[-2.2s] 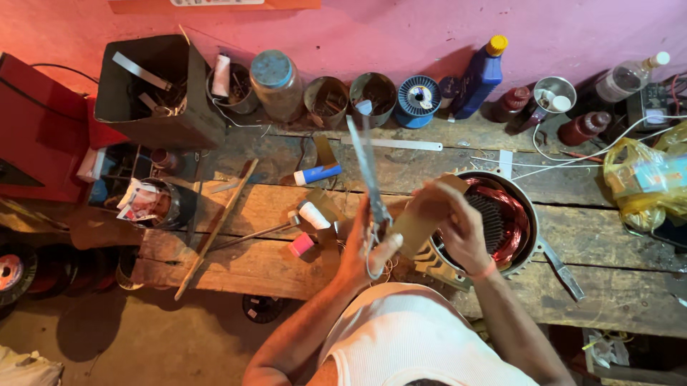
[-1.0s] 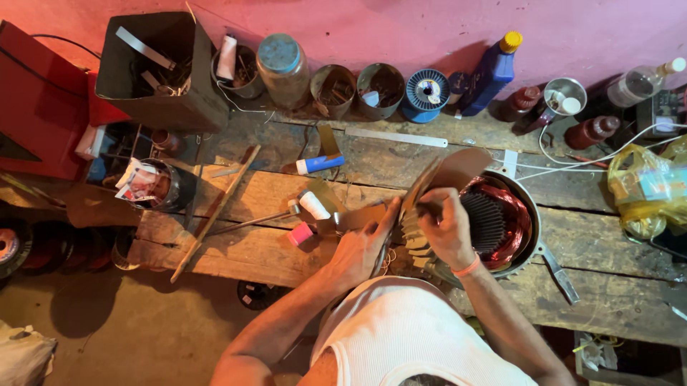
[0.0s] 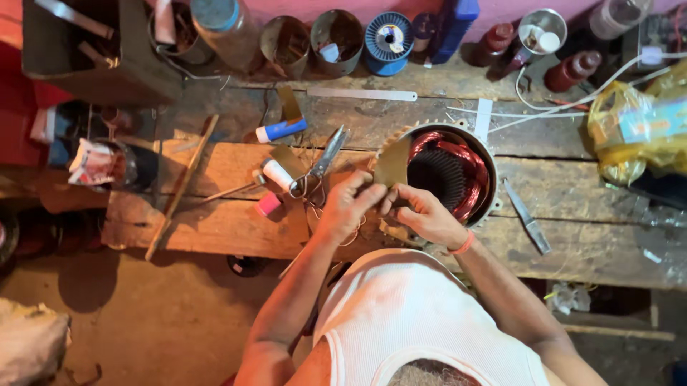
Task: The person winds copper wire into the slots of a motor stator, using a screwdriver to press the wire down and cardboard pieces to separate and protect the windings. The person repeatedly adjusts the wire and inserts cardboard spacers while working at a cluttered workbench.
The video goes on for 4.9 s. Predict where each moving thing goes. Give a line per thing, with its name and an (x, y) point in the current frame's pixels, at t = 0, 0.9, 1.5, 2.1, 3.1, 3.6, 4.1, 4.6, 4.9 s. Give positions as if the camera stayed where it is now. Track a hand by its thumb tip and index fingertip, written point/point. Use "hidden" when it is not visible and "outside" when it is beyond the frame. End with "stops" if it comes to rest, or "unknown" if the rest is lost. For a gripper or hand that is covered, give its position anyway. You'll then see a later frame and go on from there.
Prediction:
brown cardboard strip: (393, 163) (376, 163) (415, 148) (415, 142) (429, 157) (420, 159) (430, 142) hidden hidden
left hand: (377, 186)/(381, 183) (369, 167)/(362, 167) (397, 169)/(394, 149) (404, 158)/(398, 162) (422, 174)/(413, 174) (411, 166)/(404, 168) (411, 158)/(411, 146) (412, 161)/(412, 158) (424, 151)/(414, 152)
right hand: (396, 211)/(384, 209) (434, 165)/(416, 159) (427, 162)/(416, 165) (427, 165)/(423, 167) (426, 178)/(431, 183) (426, 178)/(423, 173) (424, 180)/(407, 163) (426, 175)/(416, 165) (463, 176)/(449, 156)

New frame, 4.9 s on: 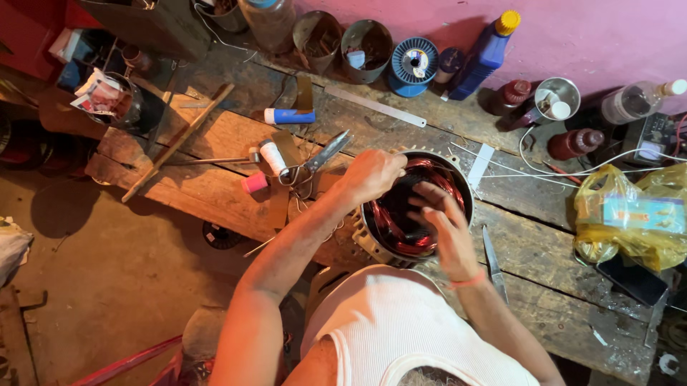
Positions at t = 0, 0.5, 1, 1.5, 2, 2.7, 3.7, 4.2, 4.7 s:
left hand: (404, 173)/(395, 172) (402, 170)/(404, 167) (418, 170)/(428, 165) (421, 175)/(435, 165) (421, 174)/(429, 169) (433, 177)/(432, 174) (423, 178)/(429, 180) (432, 186)/(430, 181) (439, 190)/(430, 186)
right hand: (430, 207)/(424, 184) (445, 172)/(446, 169) (447, 183)/(447, 165) (435, 192)/(443, 160) (428, 189)/(440, 167) (446, 195)/(459, 175) stops

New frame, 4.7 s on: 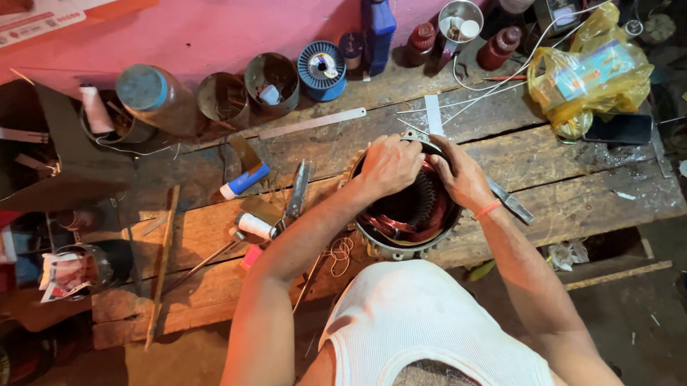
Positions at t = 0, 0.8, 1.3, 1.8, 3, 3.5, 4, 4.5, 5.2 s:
left hand: (423, 156)/(412, 157) (425, 161)/(413, 162) (423, 173)/(413, 170) (400, 162)/(407, 160) (406, 172)/(420, 154) (405, 176)/(418, 161) (404, 173)/(416, 159) (397, 161)/(405, 148) (390, 160)/(393, 145)
right hand: (433, 157)/(433, 135) (429, 160)/(427, 137) (428, 157)/(429, 134) (426, 161)/(427, 136) (436, 171)/(433, 139) (431, 164)/(433, 136) (425, 164)/(426, 134) (423, 165)/(416, 129) (420, 164)/(423, 140)

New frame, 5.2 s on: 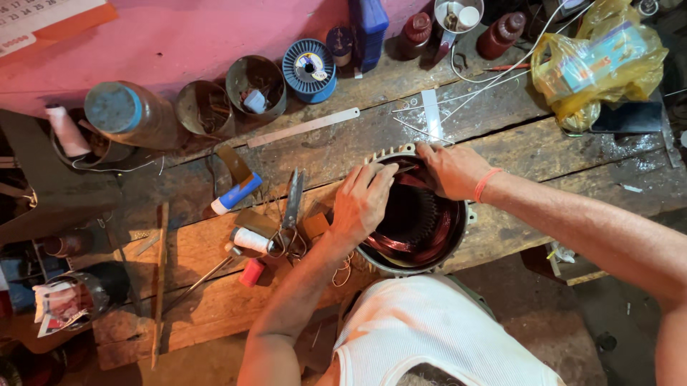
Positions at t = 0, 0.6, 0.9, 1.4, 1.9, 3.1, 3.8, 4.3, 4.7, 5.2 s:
motor stator with copper windings: (411, 213) (408, 215) (406, 211) (409, 210) (407, 210) (419, 192) (419, 195) (422, 195) (417, 197) (416, 197)
left hand: (391, 182)/(395, 167) (391, 177)/(399, 173) (388, 174)/(398, 164) (400, 169)/(396, 162) (396, 172)/(398, 169) (386, 166)/(384, 156) (393, 163)/(396, 148) (379, 194)/(378, 185) (379, 184)/(373, 180) (373, 177)/(371, 174)
right hand: (423, 178)/(426, 152) (415, 178)/(424, 154) (417, 177)/(411, 134) (415, 178)/(405, 160) (430, 176)/(400, 171) (419, 154)/(416, 148) stops

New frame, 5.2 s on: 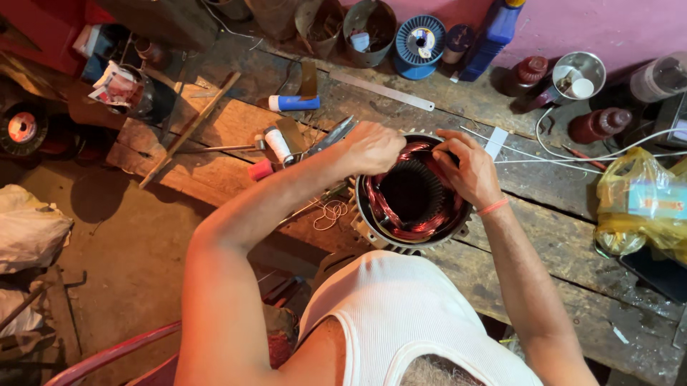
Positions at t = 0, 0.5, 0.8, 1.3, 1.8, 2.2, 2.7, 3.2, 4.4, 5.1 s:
large metal scissors: (320, 147) (320, 147) (320, 147) (320, 147) (320, 147) (320, 147) (320, 147) (320, 147) (284, 142) (295, 168)
brown cardboard strip: (286, 192) (286, 192) (286, 192) (286, 192) (286, 192) (286, 192) (286, 192) hidden (400, 164) (404, 167)
motor stator with copper windings: (412, 192) (412, 188) (416, 191) (421, 190) (421, 191) (421, 188) (417, 191) (398, 188) (329, 185) (329, 185)
left hand: (389, 152)/(389, 150) (397, 153)/(396, 147) (396, 158)/(391, 152) (393, 158)/(389, 155) (384, 159)/(388, 156) (393, 174)/(392, 141) (387, 173)/(391, 126) (292, 155)/(296, 140) (289, 172)/(298, 166) (293, 192)/(293, 160)
right hand: (436, 155)/(438, 149) (436, 152)/(437, 146) (437, 153)/(440, 146) (437, 152)/(441, 148) (440, 154)/(439, 148) (441, 173)/(443, 142) (444, 157)/(437, 137) (425, 166)/(434, 135) (352, 180)/(359, 161) (336, 180)/(356, 163)

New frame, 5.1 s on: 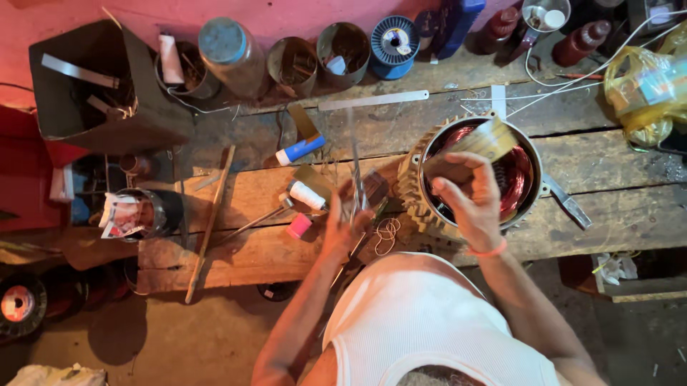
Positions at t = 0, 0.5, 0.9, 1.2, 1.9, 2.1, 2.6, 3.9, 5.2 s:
large metal scissors: (359, 193) (398, 179) (364, 178) (362, 184) (381, 199) (395, 188) (356, 186) (367, 190) (367, 190)
brown cardboard strip: (472, 148) (443, 148) (454, 144) (412, 199) (447, 143) (447, 146) (431, 158) (425, 207) (449, 215)
motor stator with copper windings: (479, 174) (479, 174) (479, 174) (479, 174) (479, 174) (479, 174) (479, 174) (504, 165) (499, 163)
left hand: (368, 215)/(352, 187) (391, 221)/(379, 169) (357, 204)/(351, 164) (375, 203)/(376, 174) (393, 227)/(380, 174) (399, 228)/(378, 176) (361, 208)/(350, 193) (434, 177)/(428, 171) (444, 170)/(438, 153)
right hand: (438, 181)/(450, 159) (414, 180)/(429, 160) (428, 181)/(447, 152) (413, 183)/(406, 163) (413, 182)/(424, 152) (405, 182)/(421, 157) (409, 198)/(411, 183) (467, 205)/(454, 182) (463, 208)/(439, 195)

